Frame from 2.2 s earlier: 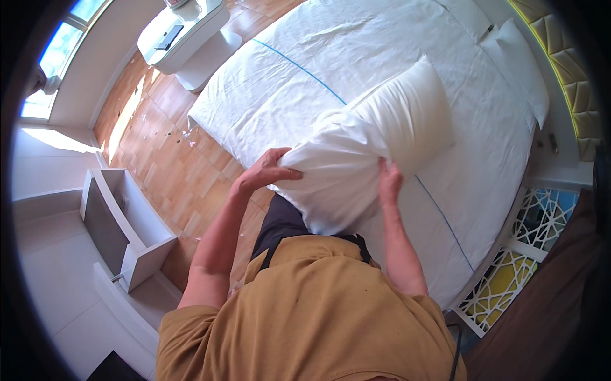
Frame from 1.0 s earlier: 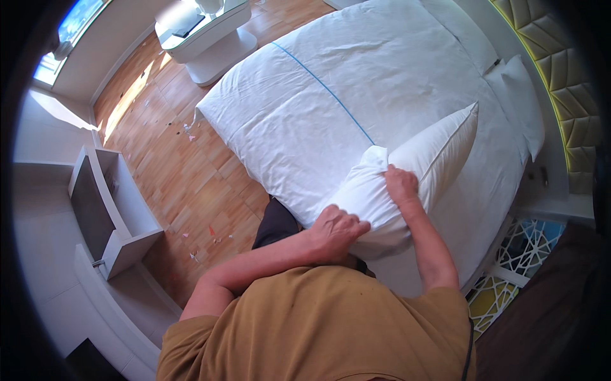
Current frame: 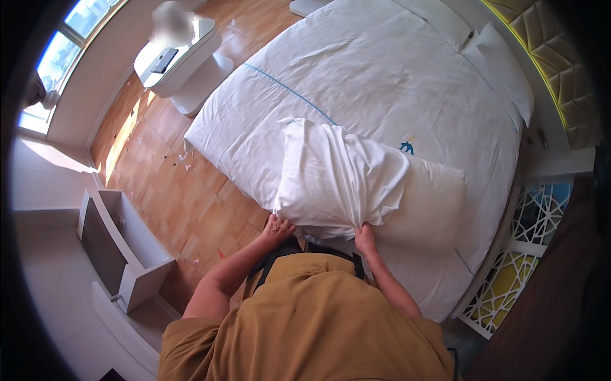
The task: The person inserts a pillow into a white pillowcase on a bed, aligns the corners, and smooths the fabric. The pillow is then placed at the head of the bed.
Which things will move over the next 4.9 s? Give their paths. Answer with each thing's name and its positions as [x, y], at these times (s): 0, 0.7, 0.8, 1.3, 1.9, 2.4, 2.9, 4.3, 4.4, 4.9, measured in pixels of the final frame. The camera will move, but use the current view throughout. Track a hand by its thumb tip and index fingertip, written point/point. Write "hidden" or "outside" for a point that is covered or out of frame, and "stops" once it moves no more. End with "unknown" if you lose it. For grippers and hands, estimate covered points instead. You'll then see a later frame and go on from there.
cream pillow: [382, 190] [379, 191] [384, 193] [388, 197] [383, 193] [380, 199] [385, 204] [390, 215] stops
white pillowcase: [336, 179] [336, 180] [346, 184] [345, 189] [340, 192] [333, 198] [336, 199] [339, 220] stops
left hand: [289, 231]/[290, 229] [289, 232]/[290, 230] [302, 231]/[301, 227] [345, 211]/[344, 205] [353, 202]/[357, 198] [367, 224]/[371, 221] [366, 229]/[367, 226] [324, 242]/[327, 231] [324, 243]/[325, 232] [324, 247]/[323, 237]
right hand: [355, 225]/[362, 222] [381, 187]/[384, 187] [391, 197]/[395, 198] [380, 222]/[386, 223] [376, 221]/[382, 224] [349, 163]/[361, 153] [370, 169]/[375, 177] [360, 207]/[354, 202] [364, 207]/[354, 202] [373, 176]/[363, 176]

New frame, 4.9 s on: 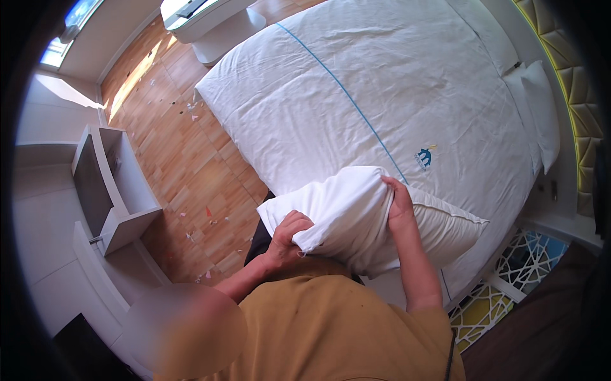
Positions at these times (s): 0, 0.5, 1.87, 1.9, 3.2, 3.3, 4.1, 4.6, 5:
cream pillow: [391, 224] [378, 211] [367, 193] [366, 193] [384, 200] [383, 202] [386, 203] [395, 208] [397, 219]
white pillowcase: [339, 217] [343, 204] [340, 181] [339, 181] [354, 184] [353, 185] [354, 187] [358, 194] [362, 208]
left hand: [315, 241]/[316, 232] [326, 145]/[314, 135] [299, 214]/[300, 212] [299, 215]/[301, 213] [324, 235]/[323, 234] [324, 235]/[322, 234] [341, 146]/[322, 104] [352, 152]/[347, 147] [338, 193]/[336, 185]
right hand: [385, 177]/[374, 174] [413, 195]/[416, 193] [358, 236]/[354, 229] [361, 234]/[357, 228] [375, 228]/[409, 225] [369, 226]/[401, 220] [385, 232]/[395, 222] [396, 198]/[422, 190] [416, 205]/[418, 209]

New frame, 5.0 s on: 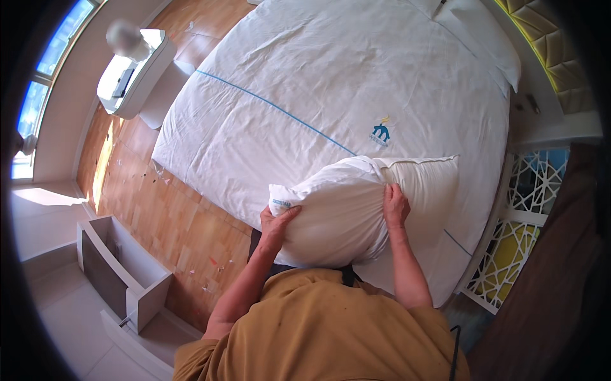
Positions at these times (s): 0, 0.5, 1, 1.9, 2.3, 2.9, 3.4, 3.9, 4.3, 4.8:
cream pillow: [368, 208] [371, 208] [381, 211] [307, 181] [305, 184] [299, 178] [300, 181] [297, 188] [297, 189] [299, 183]
white pillowcase: [329, 211] [336, 213] [340, 215] [251, 150] [247, 149] [262, 154] [266, 164] [266, 170] [265, 170] [270, 168]
left hand: [296, 208]/[293, 202] [312, 240]/[303, 212] [306, 233]/[303, 206] [285, 204]/[269, 184] [278, 188]/[278, 184] [303, 207]/[294, 198] [306, 235]/[308, 230] [304, 234]/[305, 231] [287, 240]/[286, 234] [305, 244]/[307, 239]
right hand: [385, 185]/[390, 188] [399, 176]/[401, 159] [416, 168]/[420, 175] [311, 226]/[313, 223] [302, 183]/[299, 166] [350, 145]/[348, 136] [352, 166]/[348, 159] [326, 215]/[319, 211] [323, 207]/[317, 204] [345, 152]/[344, 145]

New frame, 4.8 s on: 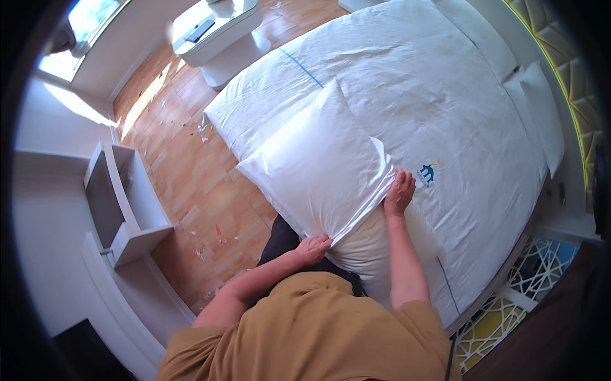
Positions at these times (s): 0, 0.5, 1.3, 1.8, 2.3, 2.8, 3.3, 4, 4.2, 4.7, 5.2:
cream pillow: [342, 190] [350, 193] [349, 211] [346, 220] [358, 204] [352, 209] [346, 207] [342, 206] [344, 208] [356, 214] [355, 210]
white pillowcase: [320, 167] [323, 166] [311, 179] [312, 193] [334, 179] [326, 175] [323, 179] [320, 180] [324, 184] [330, 186] [334, 184]
left hand: [324, 250]/[328, 245] [340, 229]/[334, 218] [334, 169]/[319, 162] [327, 180]/[312, 174] [352, 144]/[354, 131] [316, 269]/[331, 267] [324, 264]/[330, 243] [311, 237]/[313, 230] [328, 266]/[331, 259] [360, 269]/[366, 254] [366, 269]/[368, 263]
right hand: [394, 178]/[396, 172] [380, 208]/[385, 202] [373, 212]/[367, 204] [378, 204]/[384, 195] [386, 234]/[393, 230] [346, 248]/[345, 246] [359, 254]/[355, 250] [352, 249]/[349, 246] [367, 238]/[364, 235] [388, 231]/[384, 227] [402, 195]/[394, 192]

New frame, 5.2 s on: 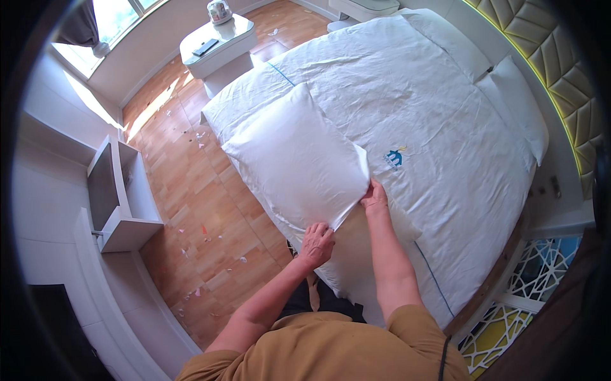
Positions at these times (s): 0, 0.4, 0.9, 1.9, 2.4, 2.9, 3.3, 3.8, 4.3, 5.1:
cream pillow: [320, 186] [319, 188] [318, 190] [308, 190] [286, 195] [344, 173] [352, 195] [356, 193] [355, 199] [353, 203]
white pillowcase: [300, 160] [301, 162] [299, 163] [287, 158] [260, 149] [332, 117] [356, 154] [357, 150] [355, 175] [352, 196]
left hand: [332, 244]/[332, 235] [329, 230]/[329, 224] [329, 241]/[331, 240] [318, 244]/[304, 235] [263, 232]/[278, 226] [295, 219]/[307, 218] [294, 243]/[294, 241] [341, 197]/[340, 191] [317, 272]/[319, 271] [279, 281]/[286, 280]
right hand: [369, 176]/[361, 174] [370, 194]/[364, 193] [366, 197]/[364, 196] [351, 238]/[359, 237] [301, 292]/[296, 282] [298, 279]/[296, 276] [311, 270]/[311, 262] [353, 232]/[351, 229] [380, 208]/[368, 201] [396, 250]/[387, 244]

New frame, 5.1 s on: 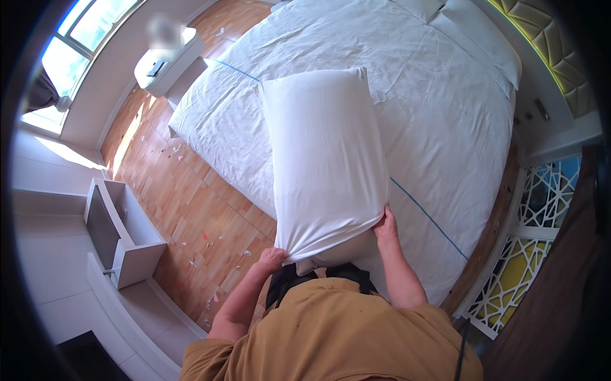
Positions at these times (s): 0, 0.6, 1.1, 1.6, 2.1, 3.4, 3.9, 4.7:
cream pillow: [329, 167] [329, 169] [329, 168] [330, 167] [328, 165] [328, 167] [326, 166] [339, 151]
white pillowcase: [327, 160] [326, 157] [326, 158] [329, 160] [326, 156] [327, 160] [324, 157] [335, 139]
left hand: [279, 261]/[286, 259] [276, 255]/[277, 253] [314, 262]/[312, 261] [349, 248]/[351, 251] [299, 219]/[308, 210] [301, 237]/[283, 224] [294, 235]/[280, 227] [331, 210]/[337, 206]
right hand: [386, 202]/[376, 199] [388, 188]/[377, 186] [382, 193]/[373, 190] [386, 213]/[373, 208] [368, 225]/[356, 222] [372, 219]/[379, 213] [373, 220]/[391, 210] [391, 183]/[400, 167]

